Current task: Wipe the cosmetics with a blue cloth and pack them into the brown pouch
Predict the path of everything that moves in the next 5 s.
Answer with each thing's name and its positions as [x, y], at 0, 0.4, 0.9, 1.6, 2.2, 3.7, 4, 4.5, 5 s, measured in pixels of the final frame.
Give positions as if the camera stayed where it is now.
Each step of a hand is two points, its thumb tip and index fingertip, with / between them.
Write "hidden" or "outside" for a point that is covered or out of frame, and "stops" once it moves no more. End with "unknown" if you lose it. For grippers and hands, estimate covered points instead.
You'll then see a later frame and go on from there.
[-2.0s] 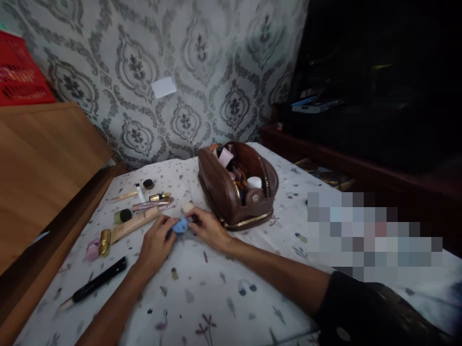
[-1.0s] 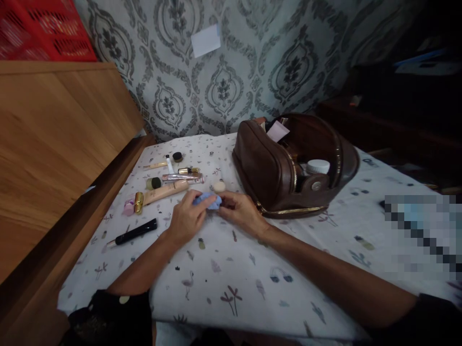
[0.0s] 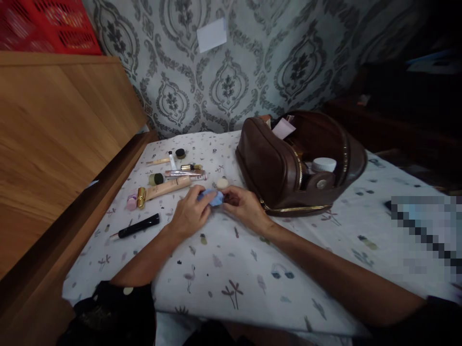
blue cloth: [213, 198] [199, 197] [209, 193] [203, 196] [205, 202] [212, 209] stops
pink lip gloss tube: [226, 198] [218, 197] [221, 196] [216, 198] [219, 195] [335, 113] [330, 129] hidden hidden
left hand: [203, 203]/[213, 193] [193, 199]/[201, 195] [199, 199]/[207, 187] [198, 196]/[203, 191] [202, 198]/[210, 192] [210, 204]/[217, 198] stops
right hand: [221, 205]/[218, 196] [218, 204]/[215, 198] [219, 204]/[217, 195] [220, 203]/[216, 200] [219, 198]/[223, 189] [326, 121]/[338, 116] [319, 129]/[328, 133] [303, 132]/[300, 135] [313, 143]/[309, 148]

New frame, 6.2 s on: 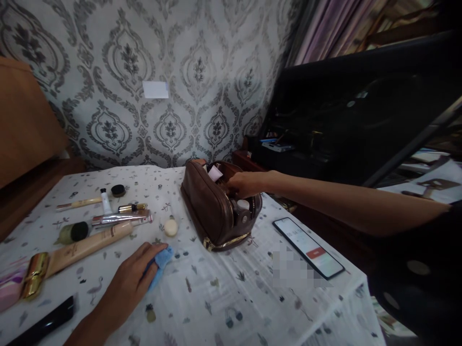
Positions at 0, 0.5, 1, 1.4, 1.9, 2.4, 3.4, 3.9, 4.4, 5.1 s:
blue cloth: [162, 262] [162, 263] [162, 263] [162, 262] [163, 262] [163, 263] [162, 263] [162, 263] [162, 262] [146, 256]
left hand: [156, 260]/[166, 245] [157, 261]/[167, 248] [156, 261]/[167, 246] [157, 260]/[167, 246] [157, 260]/[167, 246] [156, 260]/[167, 245] [156, 260]/[167, 244] [156, 260]/[167, 244] [157, 260]/[167, 246] [139, 248]/[151, 235]
right hand: [238, 195]/[230, 195] [239, 190]/[234, 195] [234, 191]/[229, 190] [229, 189]/[227, 185] [225, 177]/[223, 176] [230, 189]/[225, 184] [230, 186]/[226, 185] [229, 184]/[225, 184] [222, 188]/[228, 195] [148, 244]/[154, 262]

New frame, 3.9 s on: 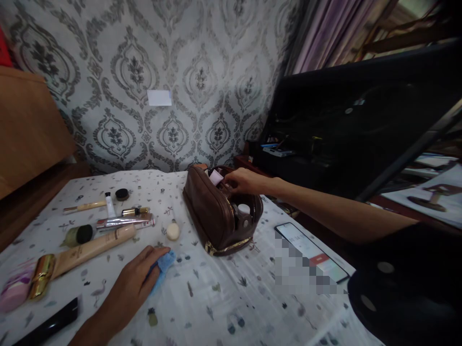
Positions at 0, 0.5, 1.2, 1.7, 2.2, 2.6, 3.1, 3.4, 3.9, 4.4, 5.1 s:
blue cloth: [165, 266] [164, 265] [149, 259] [94, 236] outside outside [79, 345] [144, 283] [137, 270] [135, 267] [117, 266]
black tube with silver cap: [48, 325] [48, 325] [48, 325] [48, 325] [48, 325] [43, 334] [112, 273] [147, 244] [149, 265] [147, 264] [145, 253]
left hand: [158, 263]/[169, 248] [159, 263]/[169, 250] [142, 251]/[153, 238] [78, 234]/[91, 216] outside outside/[24, 326] [102, 305]/[112, 276] [148, 251]/[144, 243] [137, 259]/[145, 252] [136, 256]/[142, 250] [119, 248]/[126, 237]
right hand: [231, 189]/[227, 189] [224, 192]/[229, 199] [151, 246]/[156, 265] [149, 257]/[155, 269] [151, 256]/[156, 267] [151, 258]/[158, 270] [150, 261]/[156, 273] [144, 276]/[147, 251] [152, 274]/[149, 257] [154, 274]/[148, 255] [163, 260]/[158, 258]

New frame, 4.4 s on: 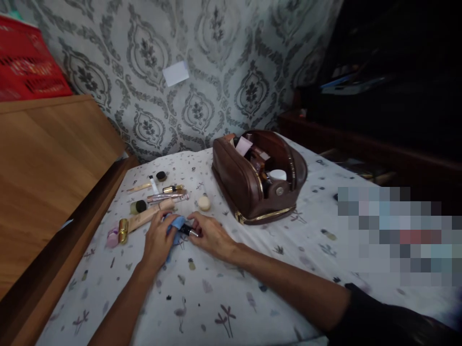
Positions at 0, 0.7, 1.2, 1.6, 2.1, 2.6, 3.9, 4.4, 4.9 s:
blue cloth: [176, 230] [164, 229] [182, 225] [181, 225] [176, 225] [175, 229] [167, 243] [169, 245] hidden
black tube with silver cap: [186, 229] [183, 221] [189, 224] [184, 227] [180, 225] [177, 230] [194, 242] [203, 246] [207, 248]
left hand: [176, 222]/[180, 218] [163, 216]/[167, 208] [182, 225]/[188, 213] [179, 224]/[182, 225] [176, 225]/[182, 222] [175, 228]/[179, 231] [172, 225]/[175, 219] [175, 227]/[174, 218] unknown
right hand: [192, 236]/[185, 222] [197, 226]/[193, 225] [188, 228]/[187, 224] [191, 229]/[188, 231] [185, 225]/[191, 225] [182, 233]/[188, 229] [179, 240]/[187, 239] [181, 237]/[188, 240] [188, 233]/[191, 235]

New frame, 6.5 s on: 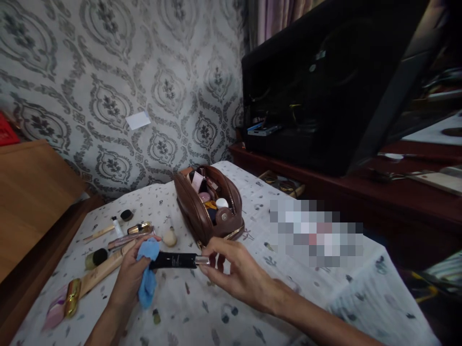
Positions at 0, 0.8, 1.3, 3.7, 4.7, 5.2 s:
blue cloth: [148, 269] [190, 200] [188, 210] hidden [180, 186] [177, 189]
black tube with silver cap: [178, 260] [250, 219] [258, 200] [233, 202] [208, 186] [196, 179]
brown leather pouch: [209, 207] [209, 207] [214, 210] hidden [212, 216] [212, 218]
left hand: [160, 249]/[157, 239] [185, 205]/[206, 198] [184, 205]/[197, 200] unknown
right hand: [202, 266]/[206, 268] [280, 224]/[276, 227] [281, 207]/[279, 206] [233, 206]/[239, 210] unknown

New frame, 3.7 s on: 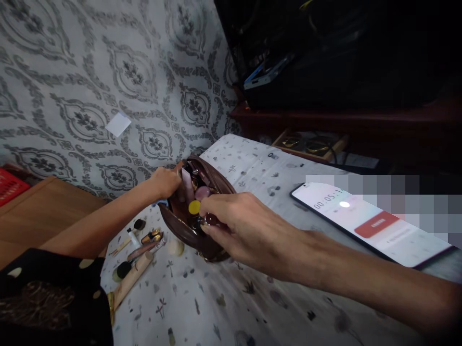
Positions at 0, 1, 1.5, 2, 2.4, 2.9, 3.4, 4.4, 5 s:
blue cloth: hidden [148, 207] [146, 211] [144, 215] [144, 216] [146, 215] [149, 213] [148, 216] [148, 210]
black tube with silver cap: [208, 220] [173, 202] [160, 195] [154, 194] [151, 194] [168, 201] [170, 199] [166, 181] [183, 174]
brown leather pouch: hidden [206, 225] [207, 227] [207, 225] [207, 222] [207, 221] [208, 215] [212, 211] [210, 210]

